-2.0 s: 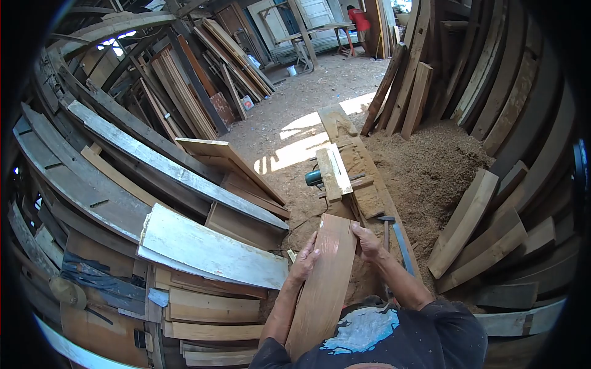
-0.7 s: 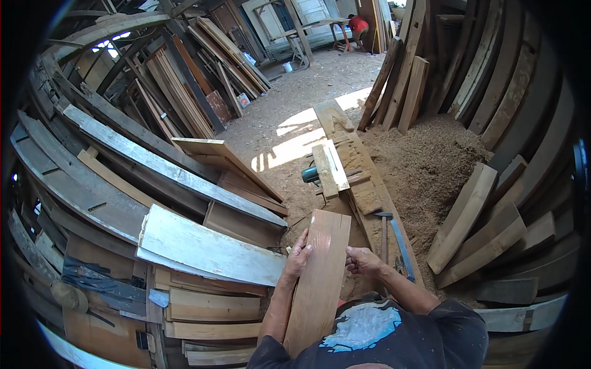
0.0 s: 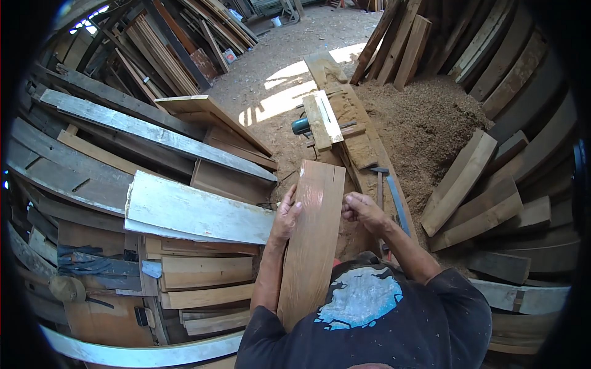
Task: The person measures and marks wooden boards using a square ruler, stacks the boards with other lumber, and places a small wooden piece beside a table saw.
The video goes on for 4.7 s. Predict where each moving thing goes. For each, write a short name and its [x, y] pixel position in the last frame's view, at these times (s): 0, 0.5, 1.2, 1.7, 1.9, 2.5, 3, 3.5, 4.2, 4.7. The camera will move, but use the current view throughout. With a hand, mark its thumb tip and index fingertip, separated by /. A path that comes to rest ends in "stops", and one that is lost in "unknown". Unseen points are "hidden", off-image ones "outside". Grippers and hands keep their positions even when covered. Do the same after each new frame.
stack of brown wooden boards: [311, 240] [310, 240] [279, 241] [292, 234] [302, 230] [313, 239] [337, 250] [338, 251] [336, 246] [339, 242]
left hand: [300, 203]/[297, 185] [300, 201]/[297, 185] [266, 209]/[262, 195] [282, 235]/[281, 219] [293, 233]/[294, 218] [311, 243]/[302, 237] [330, 259]/[325, 253] [334, 261]/[333, 254] [326, 258]/[330, 247] [329, 251]/[331, 244]
right hand: [348, 196]/[343, 204] [331, 187]/[327, 186] [296, 215]/[292, 206] [291, 234]/[291, 214] [301, 231]/[302, 211] [318, 240]/[317, 228] [347, 252]/[341, 243] [342, 256]/[342, 250] [352, 219]/[353, 217] [381, 215]/[383, 216]

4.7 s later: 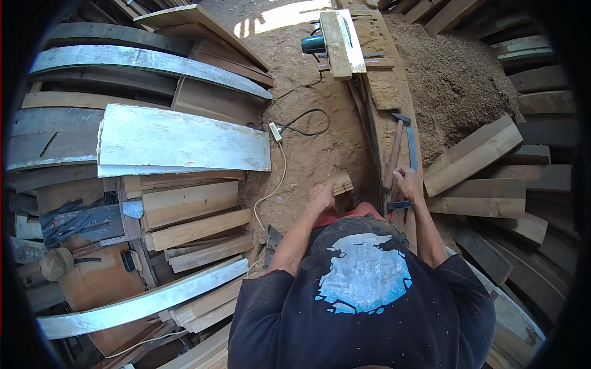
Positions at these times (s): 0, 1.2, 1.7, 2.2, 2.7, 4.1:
stack of brown wooden boards: [341, 188] [206, 248] [208, 265] [206, 266] [201, 263] [201, 267]
left hand: [329, 197]/[331, 188] [197, 265]/[190, 257] [201, 275]/[196, 270] [199, 276]/[191, 276] [193, 270]/[184, 271] [192, 275]/[182, 279]
right hand: [395, 172]/[397, 174] [254, 201]/[259, 197] [237, 215]/[241, 210] [243, 212]/[246, 209] [247, 212]/[252, 209] [255, 209]/[260, 208]

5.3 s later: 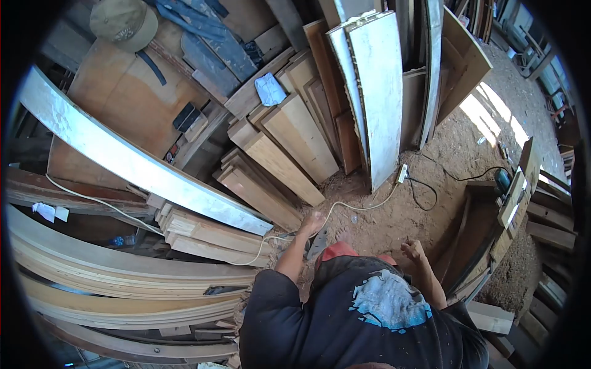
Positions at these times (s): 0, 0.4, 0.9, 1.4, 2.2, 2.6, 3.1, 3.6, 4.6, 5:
metal square ruler: hidden [470, 296] [470, 296] [470, 296] [470, 296] [471, 295] [493, 293] [531, 223] [531, 215] [530, 215]
left hand: [325, 219]/[321, 217] [516, 277]/[533, 228] unknown
right hand: [402, 245]/[403, 249] [424, 266]/[424, 268] [449, 286]/[447, 285] [461, 305]/[459, 306] [498, 241]/[495, 242] [471, 292]/[471, 294] [494, 290]/[492, 292] [528, 222]/[527, 222] [528, 216]/[526, 214] [528, 216]/[526, 214]

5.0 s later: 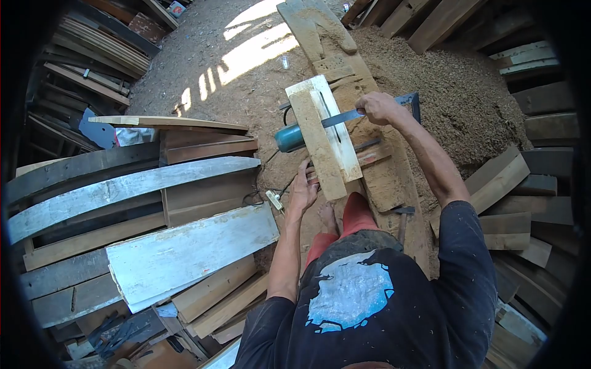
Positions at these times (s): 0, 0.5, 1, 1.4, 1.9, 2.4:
metal square ruler: [369, 110] [396, 125] [403, 188] [416, 202] [418, 234] [418, 237]
right hand: [370, 113]/[365, 114] [393, 113]/[393, 122] [402, 189]/[409, 184] [415, 204]/[415, 204] [419, 235]/[420, 236] [416, 245]/[423, 241]

